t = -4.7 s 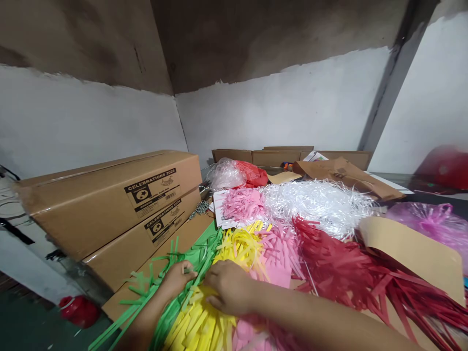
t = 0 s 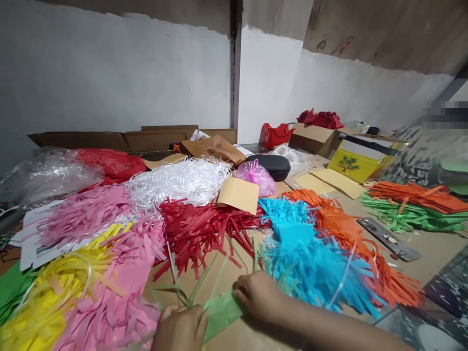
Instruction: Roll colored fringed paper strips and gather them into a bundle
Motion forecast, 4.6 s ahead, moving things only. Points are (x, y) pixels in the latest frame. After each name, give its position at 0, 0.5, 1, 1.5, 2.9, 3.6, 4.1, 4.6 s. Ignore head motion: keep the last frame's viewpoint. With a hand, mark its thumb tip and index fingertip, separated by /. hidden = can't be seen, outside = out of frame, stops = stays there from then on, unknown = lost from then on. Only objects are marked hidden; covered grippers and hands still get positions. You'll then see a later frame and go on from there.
green fringed paper strip: (222, 311) (220, 309) (226, 299) (219, 303) (217, 292) (225, 307) stops
left hand: (201, 306)/(203, 323) (200, 303)/(205, 304) (214, 323)/(212, 316) (199, 320)/(207, 321) (192, 294)/(198, 285) (203, 316)/(218, 316) unknown
right hand: (238, 292)/(238, 295) (237, 288)/(239, 288) (244, 289)/(242, 288) (236, 299)/(241, 300) (234, 287)/(238, 290) (235, 302)/(237, 301) (243, 298)/(247, 298) (239, 303)/(241, 301)

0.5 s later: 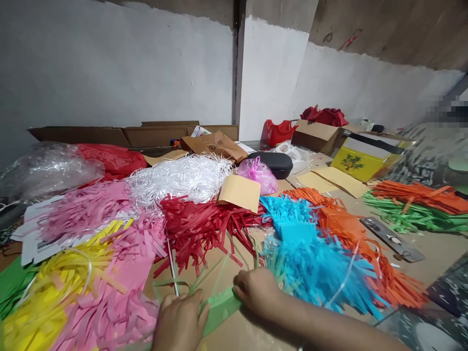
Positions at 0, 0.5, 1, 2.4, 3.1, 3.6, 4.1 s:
green fringed paper strip: (221, 307) (227, 297) (220, 301) (217, 290) (226, 306) stops
left hand: (200, 301)/(205, 302) (215, 321)/(213, 314) (200, 318)/(207, 319) (193, 292)/(198, 283) (204, 314)/(219, 314) unknown
right hand: (237, 286)/(240, 286) (245, 288)/(243, 287) (237, 297)/(242, 298) (235, 286)/(239, 289) (236, 301)/(238, 300) (244, 296)/(247, 296) (240, 302)/(242, 299)

